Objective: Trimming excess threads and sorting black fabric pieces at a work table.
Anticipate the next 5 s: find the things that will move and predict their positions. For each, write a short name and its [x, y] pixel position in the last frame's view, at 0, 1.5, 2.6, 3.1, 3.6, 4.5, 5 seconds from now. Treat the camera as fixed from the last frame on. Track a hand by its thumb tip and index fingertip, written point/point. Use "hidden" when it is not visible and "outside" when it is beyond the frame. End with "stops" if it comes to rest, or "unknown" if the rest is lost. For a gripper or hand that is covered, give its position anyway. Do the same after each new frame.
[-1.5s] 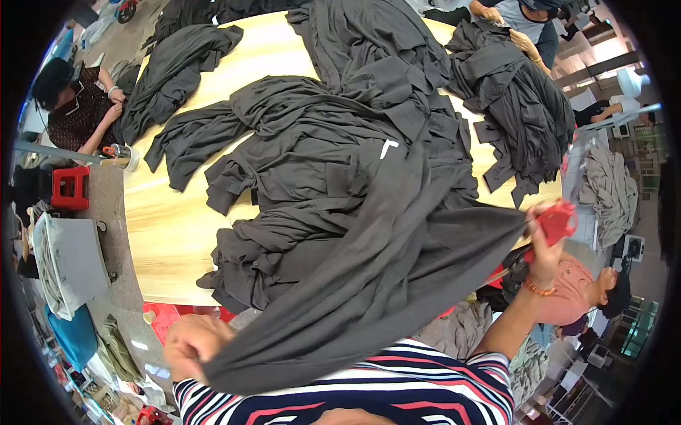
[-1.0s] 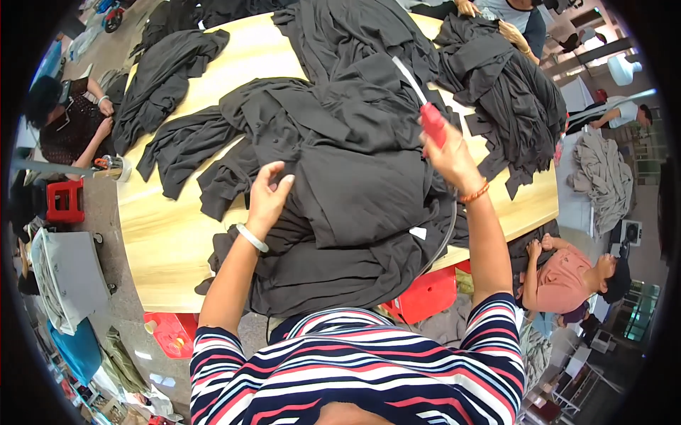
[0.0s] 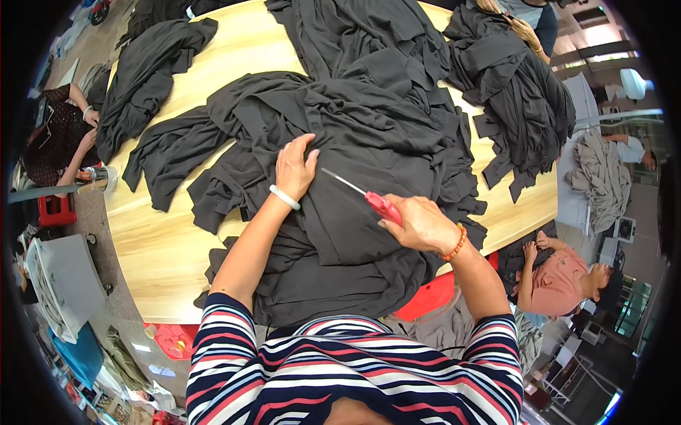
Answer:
red air blow gun with metal nozzle: [382, 206] [435, 178] [317, 221] [296, 210] [318, 210] [317, 248] [386, 284]
black shirt: [356, 197] [364, 237] [310, 284] [310, 284] [310, 284] [310, 284] hidden
black shirt: hidden hidden [309, 172] [292, 167] [297, 169] [286, 193] [324, 300]
left hand: [316, 151]/[310, 138] [300, 270]/[279, 264] [243, 184]/[240, 192] [236, 187]/[237, 196] [236, 201]/[232, 195] [217, 213]/[223, 205] [239, 416]/[249, 410]
right hand: [384, 224]/[385, 205] [427, 192]/[430, 170] [326, 231]/[321, 216] [304, 225]/[303, 208] [322, 223]/[316, 202] [326, 260]/[320, 244] [380, 249]/[378, 223]

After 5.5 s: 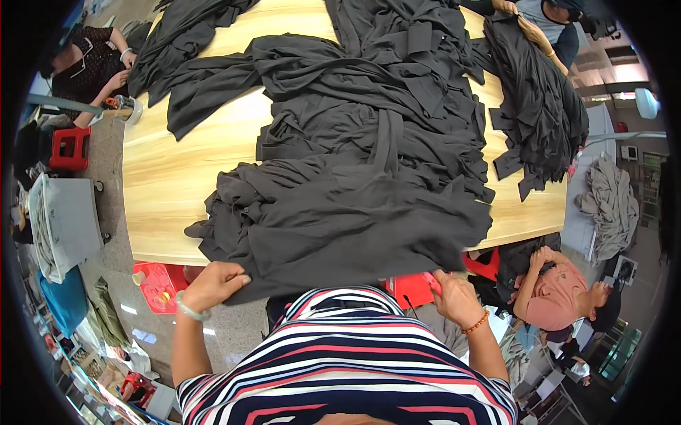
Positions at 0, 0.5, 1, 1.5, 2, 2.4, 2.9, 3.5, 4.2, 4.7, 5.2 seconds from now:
red air blow gun with metal nozzle: [434, 284] [457, 229] [341, 206] [344, 199] [331, 155] [433, 130] [406, 172] [424, 198] [394, 104] [431, 143] [329, 150]
black shirt: [346, 239] [332, 220] [332, 220] [332, 220] [332, 220] [332, 220] [332, 220] hidden hidden hidden hidden
black shirt: [346, 136] [346, 135] [343, 127] [335, 126] [348, 148] [358, 165] [370, 185] [326, 225] stops
bundle of black shirts: hidden [349, 88] [349, 88] [349, 88] [353, 75] [389, 56] [379, 79] [379, 79] hidden hidden hidden
black shirt: hidden hidden hidden hidden hidden hidden hidden hidden [328, 90] [323, 106] [324, 106]
left hand: [247, 283]/[235, 287] [293, 155]/[291, 121] [267, 83]/[275, 73] [285, 125]/[276, 93] [312, 57]/[327, 36] [301, 37]/[304, 13] [337, 180]/[327, 133] [224, 276]/[220, 253] [262, 100]/[258, 95] [240, 140]/[236, 135] [271, 103]/[273, 107]
right hand: [437, 294]/[437, 275] [449, 236]/[441, 214] [356, 209]/[337, 189] [364, 205]/[345, 182] [341, 164]/[330, 145] [444, 142]/[444, 133] [416, 182]/[407, 163] [424, 209]/[419, 186] [394, 121]/[400, 106] [426, 154]/[428, 140] [333, 158]/[347, 148]

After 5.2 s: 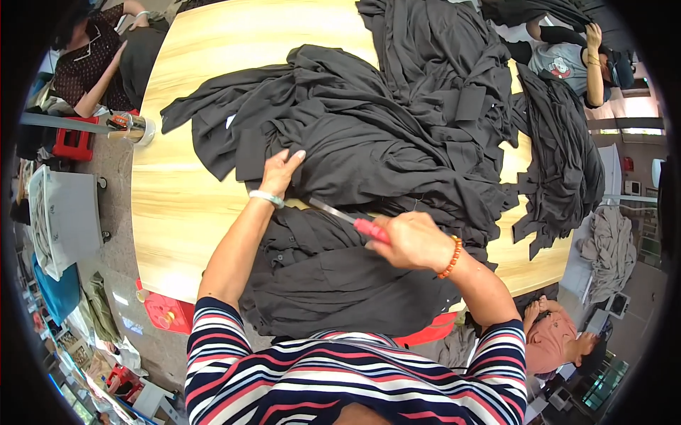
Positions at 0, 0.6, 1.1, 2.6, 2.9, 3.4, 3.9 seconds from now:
red air blow gun with metal nozzle: [370, 229] [378, 226] [376, 201] hidden hidden [487, 337] [467, 285]
black shirt: [362, 165] [361, 160] [358, 154] [347, 334] [348, 342] [359, 289] [359, 289]
black shirt: hidden hidden hidden [406, 218] [406, 218] [406, 218] [410, 183]
left hand: [304, 152]/[304, 155] [292, 140]/[295, 145] [297, 121]/[296, 129] [270, 378]/[256, 358] [227, 381]/[216, 367] [248, 281]/[246, 295] [334, 146]/[324, 144]
right hand: [375, 241]/[388, 229] [373, 237]/[379, 222] [374, 213]/[380, 199] [448, 283]/[452, 250] [452, 320]/[464, 296] [478, 348]/[477, 334] [457, 291]/[456, 273]

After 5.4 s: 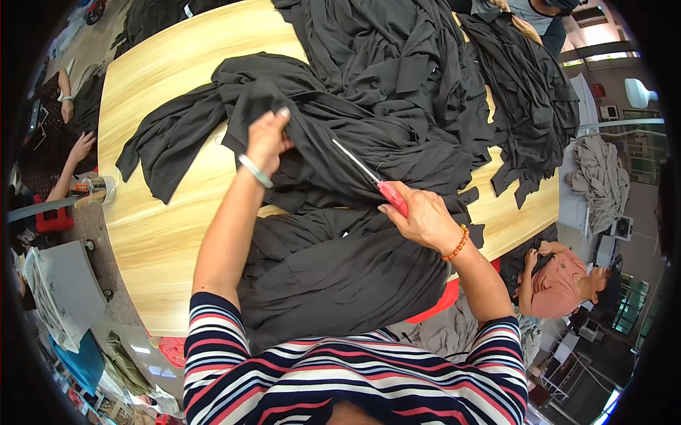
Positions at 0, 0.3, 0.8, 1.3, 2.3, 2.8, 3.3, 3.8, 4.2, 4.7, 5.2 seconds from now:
red air blow gun with metal nozzle: [392, 198] [383, 201] [371, 173] [398, 216] [377, 226] [371, 233] [378, 193] [423, 257] [394, 194] [386, 196] [342, 214]
black shirt: [340, 154] [341, 152] [332, 151] [345, 156] [343, 167] [345, 173] [356, 316] [338, 291] stops
black shirt: hidden hidden hidden hidden hidden hidden [334, 164] [334, 164] [329, 160] [306, 165] [309, 161]
left hand: [284, 106]/[289, 115] [266, 106]/[282, 107] [282, 108]/[286, 101] [298, 141]/[307, 143] [273, 159]/[277, 152] [276, 147]/[286, 148] outside/[280, 408] [232, 313]/[231, 303] [277, 189]/[266, 184] [224, 212]/[218, 205] [265, 171]/[262, 175]
right hand: [387, 206]/[390, 185] [381, 212]/[384, 191] [365, 188]/[369, 167] [391, 228]/[392, 206] [375, 239]/[375, 218] [372, 251]/[372, 230] [380, 215]/[371, 192] [418, 272]/[416, 254] [397, 206]/[396, 184] [389, 207]/[387, 188] [339, 225]/[343, 208]

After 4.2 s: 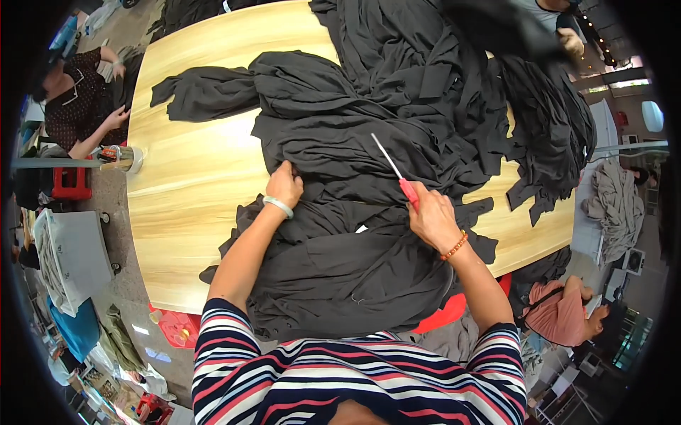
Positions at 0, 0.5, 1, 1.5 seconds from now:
red air blow gun with metal nozzle: [410, 192] [402, 195] [359, 206] [361, 200]
black shirt: [351, 154] [330, 153] [332, 153] [331, 148]
left hand: [299, 179]/[289, 174] [245, 194]/[241, 187] [289, 161]/[286, 164] [292, 166]/[287, 164]
right hand: [412, 205]/[412, 184] [404, 205]/[404, 187] [354, 215]/[360, 200] [360, 213]/[369, 201]

